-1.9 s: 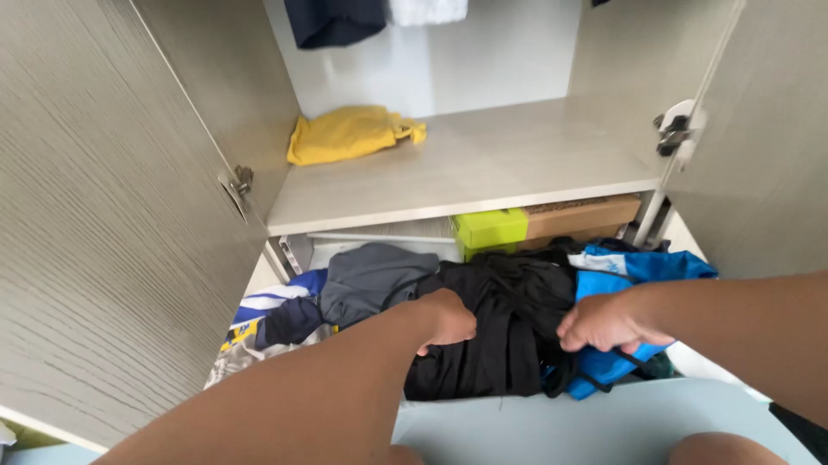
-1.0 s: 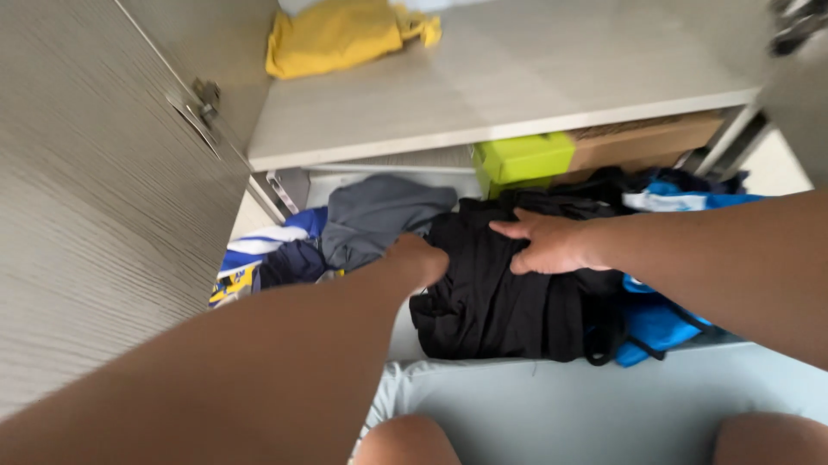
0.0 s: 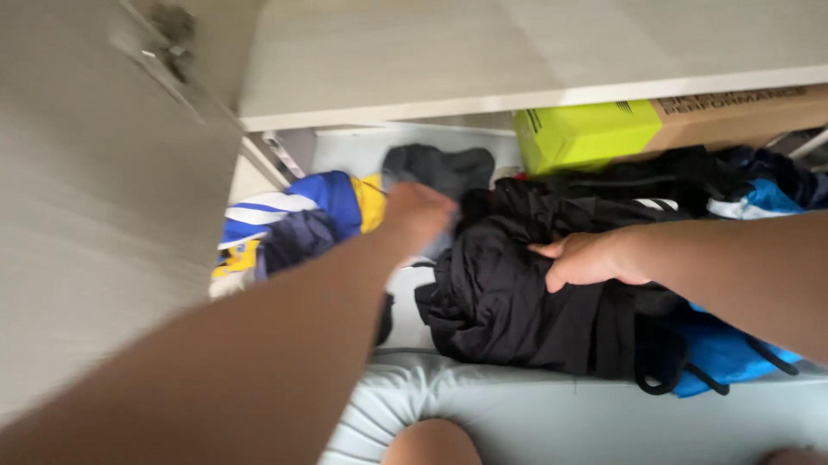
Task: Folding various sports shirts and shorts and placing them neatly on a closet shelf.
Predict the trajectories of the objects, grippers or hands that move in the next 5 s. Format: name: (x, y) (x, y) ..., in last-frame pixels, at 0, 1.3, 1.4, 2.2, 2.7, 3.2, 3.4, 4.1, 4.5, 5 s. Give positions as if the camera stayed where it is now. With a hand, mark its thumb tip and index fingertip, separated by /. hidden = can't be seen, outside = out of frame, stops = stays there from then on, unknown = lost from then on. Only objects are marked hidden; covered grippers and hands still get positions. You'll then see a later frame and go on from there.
gray sports shorts: (437, 187) outside outside (786, 392) outside outside outside (630, 55) (720, 310) (673, 332)
left hand: (443, 211)/(451, 211) outside outside unknown

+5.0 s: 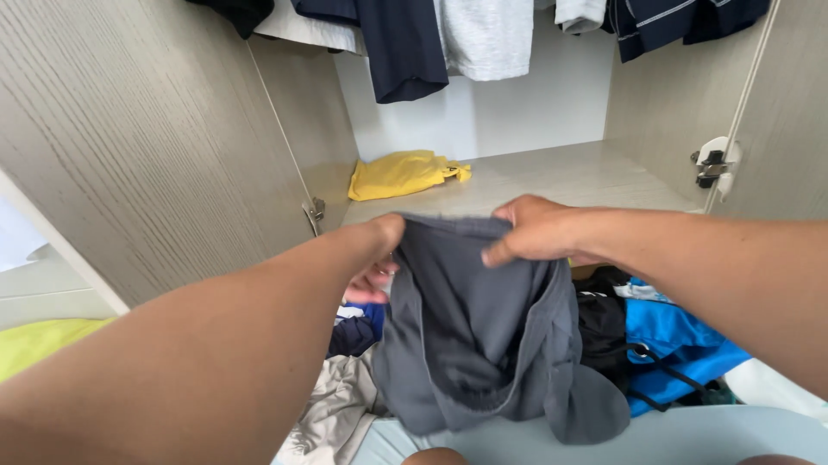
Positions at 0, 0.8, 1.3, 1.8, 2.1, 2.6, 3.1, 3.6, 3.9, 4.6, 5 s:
gray sports shorts: (481, 329) (513, 322) (486, 315) (463, 314) (456, 309) (452, 273) (459, 335) (526, 318) (519, 318) (501, 330) (484, 325)
left hand: (400, 227)/(400, 257) (480, 252)/(471, 246) (418, 265)/(407, 251) (443, 214)/(416, 193) (443, 195)/(402, 167) (445, 167)/(424, 139) (415, 203)/(417, 206) (355, 211)/(376, 216) (437, 218)/(438, 224) (452, 178)/(483, 193) (478, 223)/(487, 199)
right hand: (479, 247)/(484, 228) (477, 248)/(461, 216) (480, 238)/(467, 258) (506, 269)/(464, 277) (504, 247)/(470, 260) (477, 229)/(454, 239) (531, 262)/(510, 282) (607, 219)/(594, 233) (529, 197)/(518, 206) (491, 208)/(473, 182) (505, 202)/(491, 182)

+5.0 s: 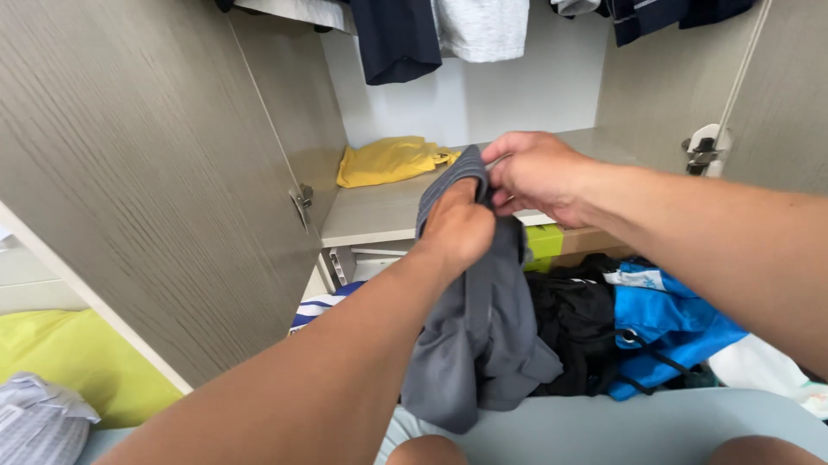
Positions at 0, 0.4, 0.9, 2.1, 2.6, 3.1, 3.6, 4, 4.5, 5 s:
gray sports shorts: (479, 310) (478, 308) (462, 310) (476, 295) (499, 281) (480, 271) (486, 280) (479, 284) (489, 274) (506, 290)
left hand: (472, 207)/(481, 183) (478, 222)/(482, 187) (461, 205)/(452, 201) (477, 256)/(493, 290) (418, 209)/(413, 208) (402, 132)/(393, 119) (333, 182)/(357, 169) (352, 178)/(349, 184) (315, 194)/(309, 212) (379, 274)/(440, 245)
right hand: (499, 185)/(485, 166) (495, 206)/(484, 195) (418, 245)/(411, 221) (565, 176)/(538, 189) (574, 127)/(523, 149) (516, 196)/(525, 168) (598, 193)/(594, 215) (596, 229)/(580, 228) (629, 202)/(610, 187) (564, 168)/(564, 154)

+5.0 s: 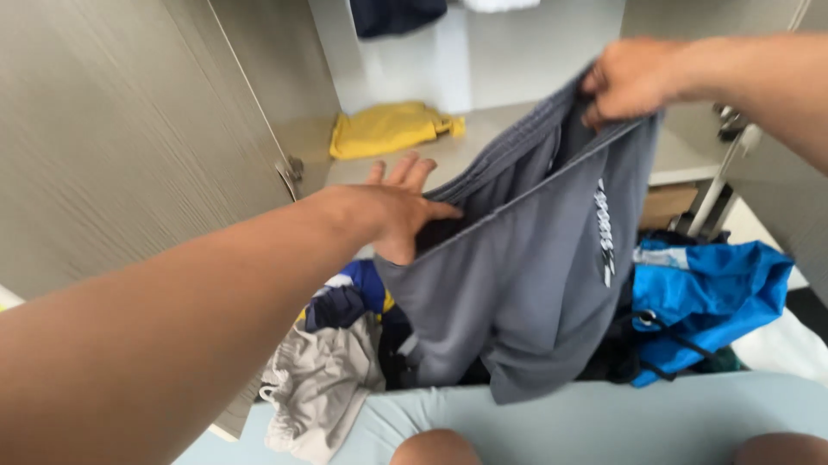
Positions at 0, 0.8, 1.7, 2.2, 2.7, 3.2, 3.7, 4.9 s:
gray sports shorts: (524, 258) (493, 203) (430, 153) (445, 258) (491, 266) (476, 215) (482, 273) (515, 227)
left hand: (391, 247)/(455, 213) (390, 148)/(392, 156) (204, 81)/(216, 99) (214, 139)/(222, 161) (97, 159)/(164, 174) (27, 53)/(91, 90) (170, 117)/(233, 136) (208, 26)/(174, 13)
right hand: (591, 123)/(590, 107) (587, 144)/(610, 143) (550, 36)/(555, 16) (602, 104)/(574, 94) (693, 55)/(676, 48) outside (631, 82)/(624, 71) outside

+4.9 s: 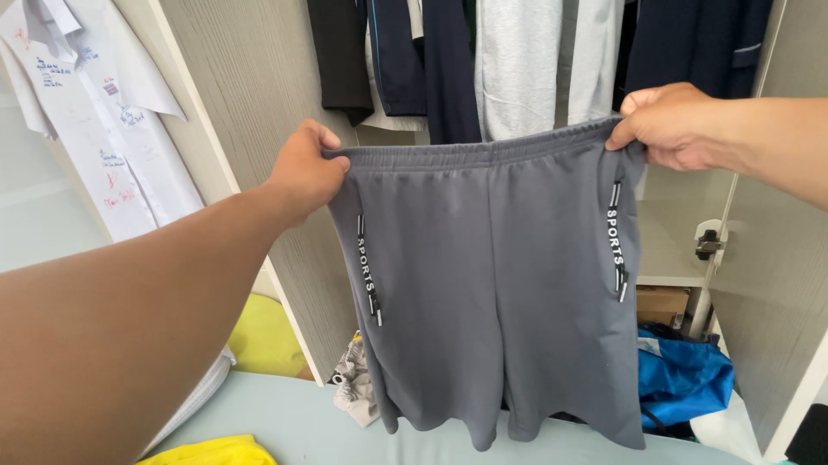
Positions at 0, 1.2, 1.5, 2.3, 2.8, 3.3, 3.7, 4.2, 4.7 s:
gray sports shorts: (492, 284) (515, 331) (512, 335) (534, 326) (532, 329) (474, 271) (477, 290) (484, 344) (465, 338)
left hand: (349, 162)/(336, 156) (471, 191)/(476, 199) (480, 198)/(496, 190) (488, 289)/(478, 245) (491, 290)/(476, 282) (429, 177)/(402, 161) (428, 209)/(410, 209) (429, 239)/(424, 234) (407, 330)/(398, 311)
right hand: (610, 141)/(645, 123) (489, 185)/(491, 189) (489, 199)/(484, 205) (540, 179)/(526, 168) (548, 188)/(527, 182) (539, 152)/(535, 158) (535, 188)/(523, 197) (529, 226)/(520, 230) (540, 296)/(525, 293)

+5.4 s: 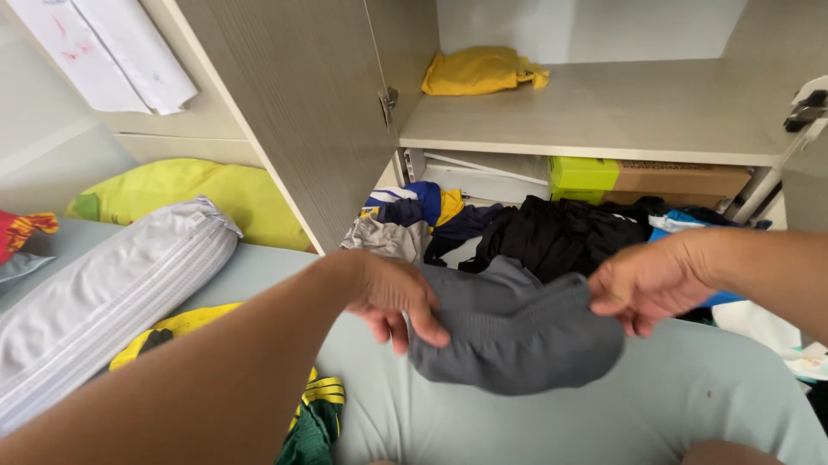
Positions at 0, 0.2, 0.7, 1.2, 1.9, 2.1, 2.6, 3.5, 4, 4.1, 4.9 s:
gray sports shorts: (511, 329) (495, 306) (475, 334) (463, 337) (566, 180) (626, 118) (685, 66) (664, 121) (659, 112) (657, 111) (657, 123)
left hand: (439, 343)/(438, 320) (440, 272)/(429, 256) (444, 365)/(447, 336) (471, 416)/(441, 367) (518, 138)/(507, 132) (581, 61)/(570, 64) (615, 49)/(610, 47) (641, 132)/(655, 114) (612, 140)/(616, 122) (608, 138)/(611, 126) (635, 151)/(642, 114)
right hand: (599, 311)/(600, 313) (552, 254)/(551, 258) (522, 344)/(535, 325) (512, 376)/(517, 382) (659, 120)/(650, 125) (742, 53)/(722, 63) outside (696, 145)/(684, 141) (723, 145)/(726, 149) (733, 141)/(736, 149) (668, 153)/(686, 127)

